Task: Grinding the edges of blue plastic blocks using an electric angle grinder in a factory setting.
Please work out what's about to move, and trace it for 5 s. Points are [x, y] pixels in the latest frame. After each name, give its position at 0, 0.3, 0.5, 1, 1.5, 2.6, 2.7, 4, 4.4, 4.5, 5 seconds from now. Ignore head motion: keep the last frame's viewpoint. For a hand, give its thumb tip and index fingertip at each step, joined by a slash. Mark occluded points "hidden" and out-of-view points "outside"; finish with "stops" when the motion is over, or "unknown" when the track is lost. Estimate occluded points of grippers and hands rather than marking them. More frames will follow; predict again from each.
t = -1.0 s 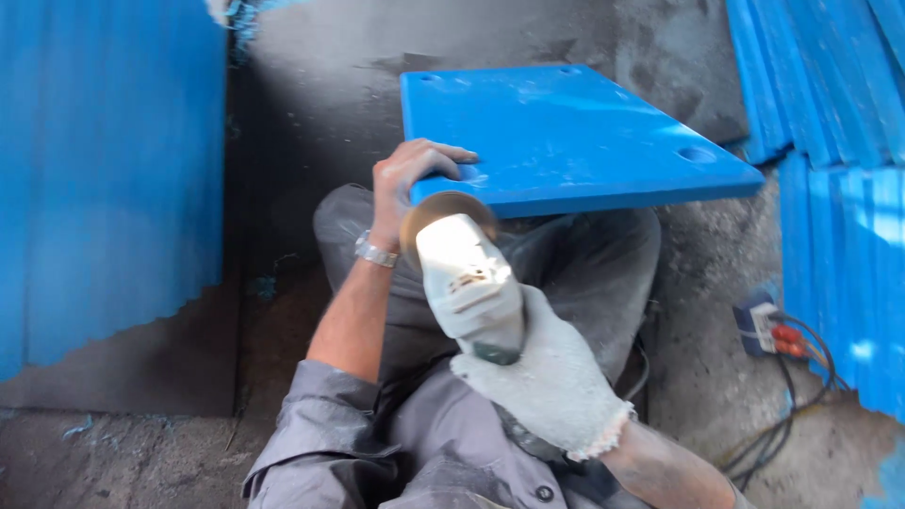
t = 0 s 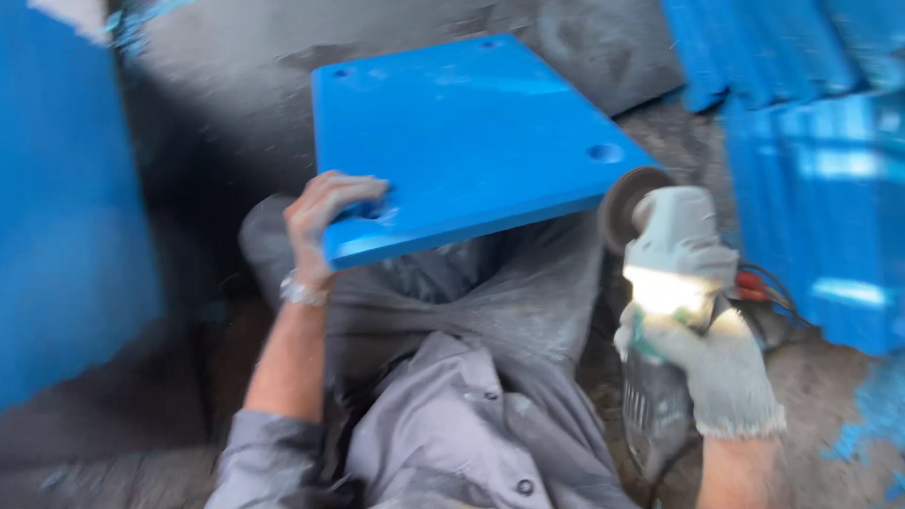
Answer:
blue plastic block with corner holes: [460, 144] [484, 124] [489, 126] [493, 134] outside [601, 5] [556, 43] [489, 117] [477, 127] stops
electric angle grinder: [667, 297] [453, 316] [469, 305] [723, 280] [753, 292] [718, 258] [717, 266] [522, 236] [411, 296] [405, 290] [418, 274]
left hand: [391, 220]/[375, 189] [415, 212]/[384, 152] [423, 215]/[392, 154] [420, 215]/[398, 161] [413, 14]/outside outside [423, 54]/[400, 11] [377, 181]/[349, 152] [385, 201]/[333, 137] [386, 201]/[329, 133] [390, 208]/[322, 134]
right hand: [656, 316]/[650, 286] [453, 374]/[479, 305] [456, 359]/[486, 302] [701, 292]/[692, 275] [736, 290]/[729, 276] [706, 273]/[695, 252] [704, 280]/[697, 254] [502, 270]/[523, 225] [397, 343]/[428, 285] [392, 336]/[425, 281] [403, 315]/[436, 273]

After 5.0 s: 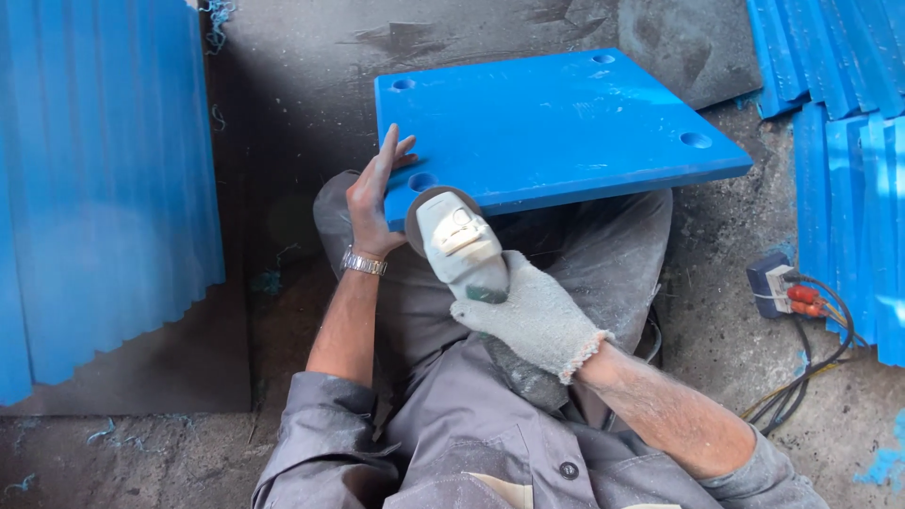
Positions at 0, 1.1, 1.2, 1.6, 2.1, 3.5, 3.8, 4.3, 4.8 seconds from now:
blue plastic block with corner holes: [544, 127] [565, 125] [567, 122] [574, 125] [593, 117] [626, 84] [634, 78] [567, 50] [575, 75]
electric angle grinder: [475, 274] [787, 242] [788, 232] [721, 219] [462, 235] [751, 271] [739, 264] [727, 258] [757, 239]
left hand: [448, 205]/[393, 126] [440, 186]/[439, 127] [439, 178]/[445, 133] [442, 178]/[448, 134] [436, 161]/[430, 128] [735, 31]/outside [725, 34]/outside [724, 41]/[736, 1] [697, 73]/[722, 26]
right hand: [459, 313]/[490, 275] [762, 249]/[775, 226] [761, 241]/[778, 218] [686, 237]/[709, 203] [454, 276]/[485, 214] [719, 298]/[771, 272] [717, 298]/[756, 269] [698, 301]/[727, 269] [720, 253]/[737, 243]

